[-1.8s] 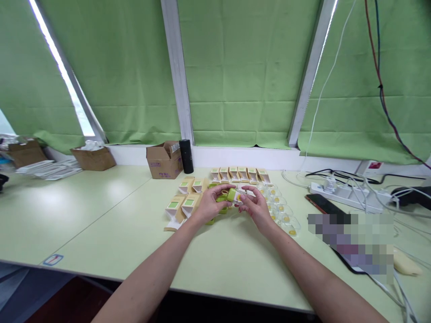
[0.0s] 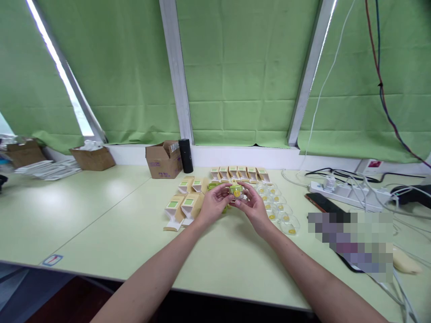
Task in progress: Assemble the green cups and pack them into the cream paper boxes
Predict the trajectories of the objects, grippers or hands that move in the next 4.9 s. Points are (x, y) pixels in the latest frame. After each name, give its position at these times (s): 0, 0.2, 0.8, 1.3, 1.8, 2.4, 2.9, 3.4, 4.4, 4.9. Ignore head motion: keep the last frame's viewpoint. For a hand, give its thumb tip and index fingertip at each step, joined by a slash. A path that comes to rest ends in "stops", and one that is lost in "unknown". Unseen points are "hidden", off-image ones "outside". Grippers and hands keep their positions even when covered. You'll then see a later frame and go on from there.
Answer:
clear cup with green lid: (236, 190) (237, 191) (240, 190) (242, 190) (240, 191) (235, 195) (235, 209) (238, 219) stops
left hand: (236, 196)/(233, 185) (235, 196)/(232, 185) (230, 190)/(231, 184) (228, 188)/(228, 187) (234, 194)/(231, 182) (236, 204)/(236, 187) (241, 223)/(240, 207) (243, 230)/(241, 216) (219, 185)/(220, 180) (225, 184)/(222, 182)
right hand: (234, 201)/(239, 183) (233, 200)/(240, 183) (245, 190)/(244, 187) (248, 188)/(249, 187) (238, 196)/(247, 183) (240, 206)/(241, 185) (255, 196)/(258, 181) (252, 193)/(254, 183) stops

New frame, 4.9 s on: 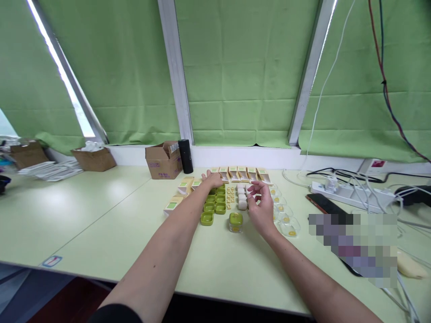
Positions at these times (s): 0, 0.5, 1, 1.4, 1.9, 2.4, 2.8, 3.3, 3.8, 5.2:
cream paper box with green label: (215, 170) (214, 156) (244, 174) (251, 176) (239, 189) (225, 199) (218, 186) (225, 191) (230, 192) (229, 195)
left hand: (224, 185)/(222, 183) (215, 168)/(219, 164) (237, 211)/(243, 190) (229, 205)/(233, 197) (228, 194)/(230, 181) (229, 201)/(225, 194) (226, 196)/(218, 181) (227, 192)/(223, 180) (228, 197)/(224, 182) (233, 199)/(231, 188)
right hand: (249, 194)/(251, 184) (251, 192)/(252, 182) (245, 181)/(243, 183) (246, 185)/(249, 179) (247, 197)/(245, 176) (251, 192)/(247, 178) (249, 197)/(247, 183) (243, 202)/(239, 186) (246, 197)/(241, 187) (239, 200)/(240, 188)

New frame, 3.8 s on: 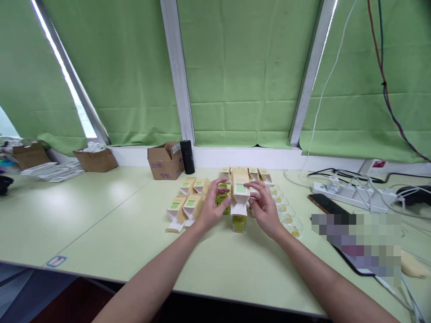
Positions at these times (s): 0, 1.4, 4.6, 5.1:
left hand: (232, 197)/(227, 182) (236, 199)/(234, 188) (238, 201)/(231, 189) (236, 198)/(231, 189)

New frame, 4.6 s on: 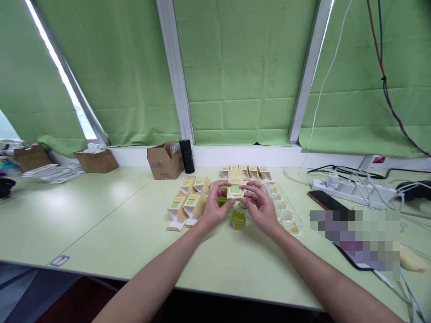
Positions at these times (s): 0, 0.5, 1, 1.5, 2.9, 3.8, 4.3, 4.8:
clear cup with green lid: (238, 220) (238, 220) (238, 220) (238, 220) (247, 216) (249, 212) (251, 193) (243, 191)
cream paper box with green label: (236, 186) (235, 184) (237, 179) (229, 181) (233, 209) (234, 216) stops
left hand: (237, 199)/(230, 187) (235, 196)/(230, 188) (232, 193)/(231, 182) (229, 189)/(222, 178) (229, 216)/(230, 198) (229, 218)/(230, 200) (227, 203)/(232, 200) (229, 202)/(231, 194)
right hand: (243, 198)/(241, 188) (243, 197)/(241, 189) (242, 198)/(238, 188) (241, 201)/(237, 186) (250, 222)/(247, 212) (249, 216)/(247, 209) (253, 197)/(251, 187) (248, 197)/(246, 185)

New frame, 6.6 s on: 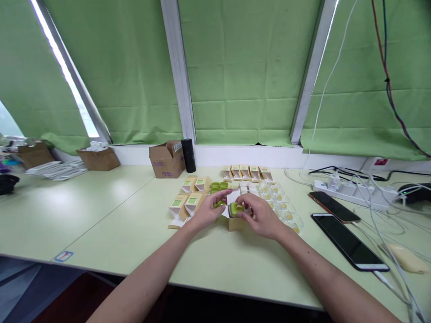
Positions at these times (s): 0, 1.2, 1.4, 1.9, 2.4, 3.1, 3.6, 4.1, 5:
left hand: (226, 208)/(233, 191) (225, 209)/(233, 191) (225, 209)/(233, 191) (226, 208)/(234, 191) (226, 208)/(234, 192) (236, 207)/(232, 195) stops
right hand: (241, 212)/(238, 209) (239, 210)/(236, 213) (239, 210)/(237, 213) (242, 204)/(239, 207) (248, 202)/(245, 196) (245, 203)/(244, 195) (244, 203)/(244, 195) (241, 205)/(243, 195) (238, 207)/(240, 197)

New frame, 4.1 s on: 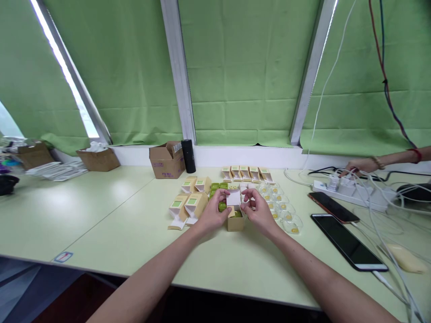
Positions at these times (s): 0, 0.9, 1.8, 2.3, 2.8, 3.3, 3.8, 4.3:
left hand: (232, 208)/(230, 196) (233, 209)/(230, 196) (231, 209)/(230, 207) (228, 208)/(230, 206) (229, 213)/(229, 214) (229, 214)/(229, 218) (229, 217)/(228, 220) (230, 213)/(228, 218)
right hand: (241, 205)/(242, 196) (238, 208)/(239, 197) (244, 205)/(241, 202) (243, 211)/(241, 211) (244, 215)/(242, 216) (244, 216)/(242, 218) (244, 218)/(244, 222) (245, 221)/(242, 219)

